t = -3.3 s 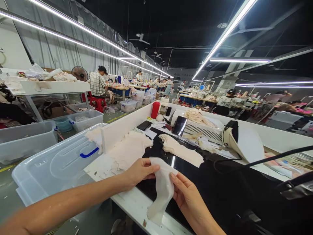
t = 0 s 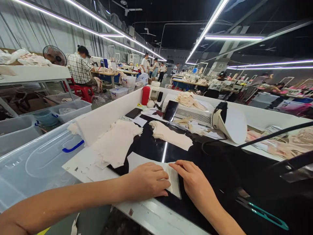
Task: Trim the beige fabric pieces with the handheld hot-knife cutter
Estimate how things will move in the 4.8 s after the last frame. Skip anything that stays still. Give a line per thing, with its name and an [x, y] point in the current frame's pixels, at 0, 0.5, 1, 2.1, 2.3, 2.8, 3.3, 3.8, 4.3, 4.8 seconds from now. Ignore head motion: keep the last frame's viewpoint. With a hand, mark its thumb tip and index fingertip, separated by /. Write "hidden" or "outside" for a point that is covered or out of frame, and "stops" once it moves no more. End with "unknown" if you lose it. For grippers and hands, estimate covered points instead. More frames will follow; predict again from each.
black handheld hot-knife cutter: [281, 178] [281, 178] [282, 168] [231, 177] [223, 175] [224, 176] [225, 176] [224, 176] [222, 177] [226, 177]
left hand: [168, 196]/[166, 187] [164, 194]/[165, 189] [171, 199]/[165, 199] [172, 200]/[169, 201] [170, 197]/[166, 204] [169, 195]/[168, 200] [169, 206]/[169, 201] [169, 193]/[167, 198] [167, 195]/[168, 202] [170, 195]/[170, 201]
right hand: [187, 173]/[169, 166] [211, 188]/[203, 175] [264, 166]/[282, 156] [215, 179]/[232, 159] [213, 176]/[228, 159] [212, 175]/[227, 161] [210, 171]/[229, 161] [211, 171]/[230, 160] [211, 169]/[228, 158] [206, 171]/[225, 161]

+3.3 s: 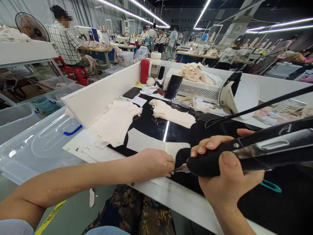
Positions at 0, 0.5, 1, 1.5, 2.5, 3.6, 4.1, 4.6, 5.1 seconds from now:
black handheld hot-knife cutter: hidden hidden hidden hidden hidden [254, 147] [249, 143] [247, 143] [245, 142]
left hand: [169, 176]/[168, 172] [169, 166]/[166, 170] [167, 167]/[167, 173] [169, 168]/[170, 173] [168, 166]/[172, 169] [167, 173]/[171, 170] stops
right hand: [216, 145]/[238, 133] [216, 145]/[239, 132] [217, 142]/[237, 130] [211, 144]/[234, 133] [211, 145]/[232, 132] [213, 144]/[236, 133] [210, 139]/[233, 130] stops

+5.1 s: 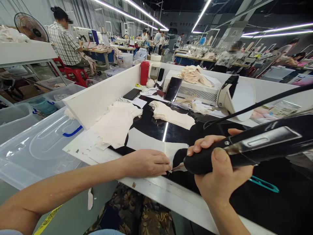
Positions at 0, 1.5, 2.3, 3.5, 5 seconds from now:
beige fabric piece: [154, 145] [149, 149] [148, 149] [148, 149] [151, 150]
black handheld hot-knife cutter: [246, 146] [268, 137] [264, 135] [261, 134] [271, 134]
left hand: [167, 173]/[170, 170] [181, 175]/[184, 167] [180, 173]/[183, 164] [179, 172]/[181, 163] [175, 170]/[175, 166]
right hand: [211, 142]/[230, 133] [229, 132]/[246, 130] [225, 130]/[241, 133] [224, 130]/[241, 129] [230, 130]/[249, 125]

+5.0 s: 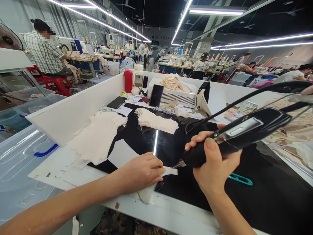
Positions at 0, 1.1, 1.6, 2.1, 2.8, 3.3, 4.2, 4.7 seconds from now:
black handheld hot-knife cutter: [234, 136] [236, 138] [230, 139] [234, 140] [238, 148] [241, 159] [222, 141] [212, 136]
left hand: [163, 178]/[164, 174] [163, 178]/[165, 173] [163, 177]/[164, 174] [162, 176]/[164, 173] [147, 174]/[158, 175] [148, 172]/[155, 177] [164, 208]/[164, 178] [165, 208]/[163, 179]
right hand: [202, 135]/[218, 128] [204, 137]/[218, 132] [199, 138]/[214, 132] [200, 140]/[214, 135] [202, 144]/[221, 137] [199, 152]/[223, 146] [189, 138]/[212, 133] [182, 136]/[201, 132]

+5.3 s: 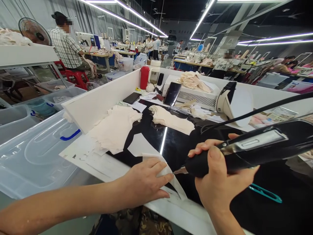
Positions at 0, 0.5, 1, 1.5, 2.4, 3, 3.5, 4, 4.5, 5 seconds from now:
black handheld hot-knife cutter: [249, 148] [241, 144] [234, 138] [227, 135] [286, 157] [266, 159] [268, 160] [266, 161] [264, 157] [254, 150]
left hand: [170, 200]/[171, 176] [170, 201]/[170, 177] [171, 202]/[170, 177] [165, 182]/[168, 170] [160, 169]/[155, 170] [175, 180]/[172, 184] [173, 178]/[175, 180] [173, 179]/[175, 177] [171, 178]/[175, 179] [169, 179]/[175, 179]
right hand: [204, 141]/[232, 139] [205, 135]/[233, 133] [199, 133]/[223, 128] [195, 130]/[215, 129] [233, 148]/[252, 141] [220, 152]/[237, 144] [221, 151]/[239, 143] [221, 152]/[239, 146] [224, 148]/[242, 141] [218, 141]/[235, 136]

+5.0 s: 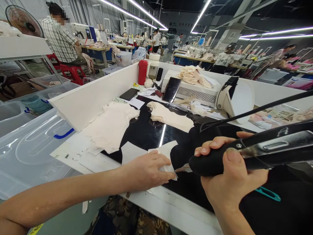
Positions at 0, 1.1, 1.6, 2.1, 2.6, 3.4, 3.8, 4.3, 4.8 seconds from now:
beige fabric piece: [151, 155] [152, 166] [152, 167] [153, 170] [153, 177] [151, 182] [150, 181] stops
black handheld hot-knife cutter: [259, 151] [261, 156] [259, 157] [256, 151] [256, 149] [270, 161] [269, 159] [267, 159] [263, 156]
left hand: [166, 178]/[173, 177] [174, 192]/[172, 185] [168, 184]/[170, 178] [169, 189]/[172, 181] [174, 208]/[175, 186] [158, 159]/[168, 166] [154, 159]/[166, 169] [154, 161]/[167, 170] [150, 161]/[165, 174]
right hand: [220, 141]/[238, 135] [215, 146]/[236, 139] [216, 146]/[236, 140] [213, 143]/[237, 137] [212, 142]/[235, 137] [222, 150]/[239, 144] [217, 150]/[234, 143] stops

